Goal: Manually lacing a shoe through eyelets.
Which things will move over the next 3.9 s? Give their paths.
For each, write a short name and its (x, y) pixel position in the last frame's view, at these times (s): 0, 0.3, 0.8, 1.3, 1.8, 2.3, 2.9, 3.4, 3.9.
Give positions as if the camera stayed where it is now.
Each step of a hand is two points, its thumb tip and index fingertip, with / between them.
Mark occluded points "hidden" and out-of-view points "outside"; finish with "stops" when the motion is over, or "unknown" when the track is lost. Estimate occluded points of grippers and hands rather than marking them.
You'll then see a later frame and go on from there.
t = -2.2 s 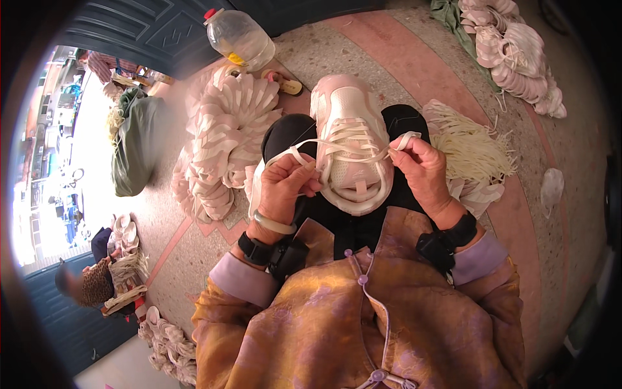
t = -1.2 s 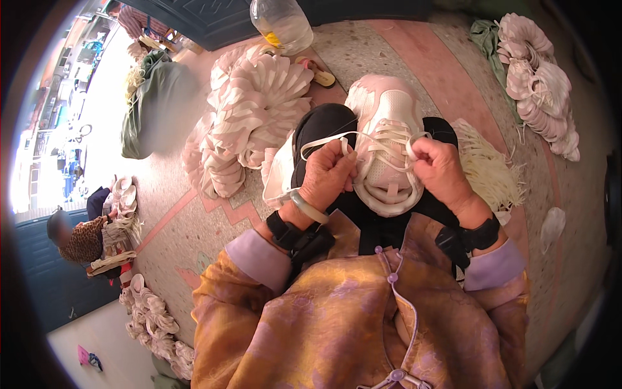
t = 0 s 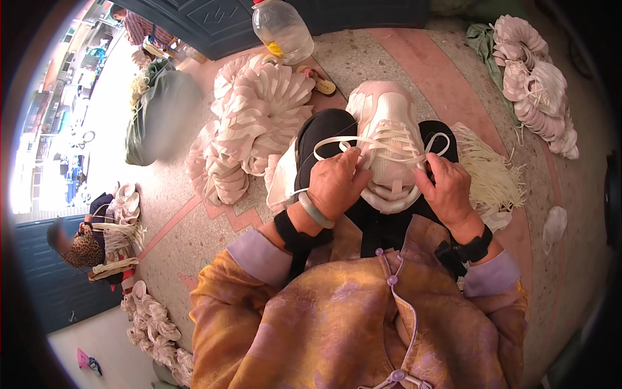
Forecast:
white and pink shoe upper: (392, 153) (391, 151) (390, 139) (390, 152) (389, 140) (389, 138) (385, 154) (399, 154) (399, 153)
white flat shoelace: (389, 146) (388, 144) (387, 138) (391, 150) (383, 143) (378, 143) (382, 157) (405, 152) (405, 152)
left hand: (368, 174)/(360, 157) (362, 163)/(361, 151) (361, 164)/(364, 154) (359, 167)/(361, 153) (395, 175)/(398, 169) (400, 169)/(397, 170) (312, 197)/(312, 196) (255, 192)/(257, 200) (284, 201)/(290, 204)
right hand: (418, 172)/(429, 156) (420, 163)/(425, 155) (382, 171)/(386, 170) (440, 196)/(447, 201) (424, 182)/(432, 171) (412, 176)/(419, 159) (415, 178)/(429, 143) (430, 178)/(436, 144) (428, 171)/(431, 137)

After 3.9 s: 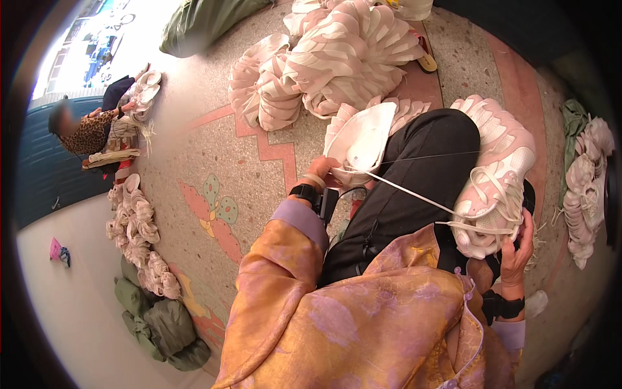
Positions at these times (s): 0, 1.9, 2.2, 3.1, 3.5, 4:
white and pink shoe upper: (362, 143) (504, 201) (508, 199) (489, 204) (495, 211) (498, 206)
left hand: (340, 159)/(342, 163) (477, 249)/(481, 240) (475, 255)/(486, 247) (449, 205)/(447, 179) (459, 206)/(452, 183) (463, 213)/(450, 182)
right hand: (509, 237)/(525, 207) (518, 226)/(526, 205) (501, 225)/(517, 205) (485, 227)/(498, 208) (511, 226)/(512, 223) (496, 220)/(497, 221)

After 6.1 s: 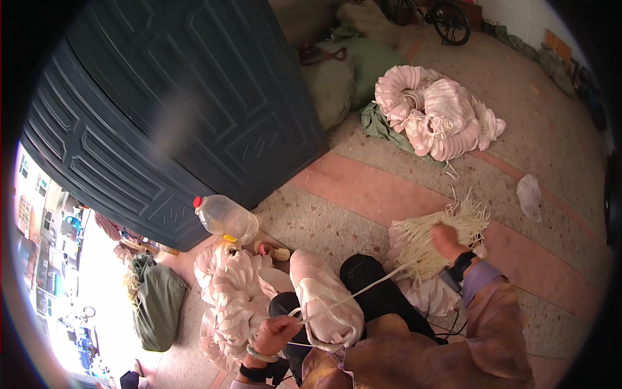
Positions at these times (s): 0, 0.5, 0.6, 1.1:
white flat shoelace: (358, 293) (329, 307) (332, 302) (338, 297)
left hand: (299, 329)/(299, 327) (318, 318)/(318, 317) (314, 322)/(315, 322) (311, 326)/(311, 324)
right hand: (428, 236)/(428, 236) (339, 300)/(339, 298) (348, 289)/(349, 288) (360, 276)/(363, 275)

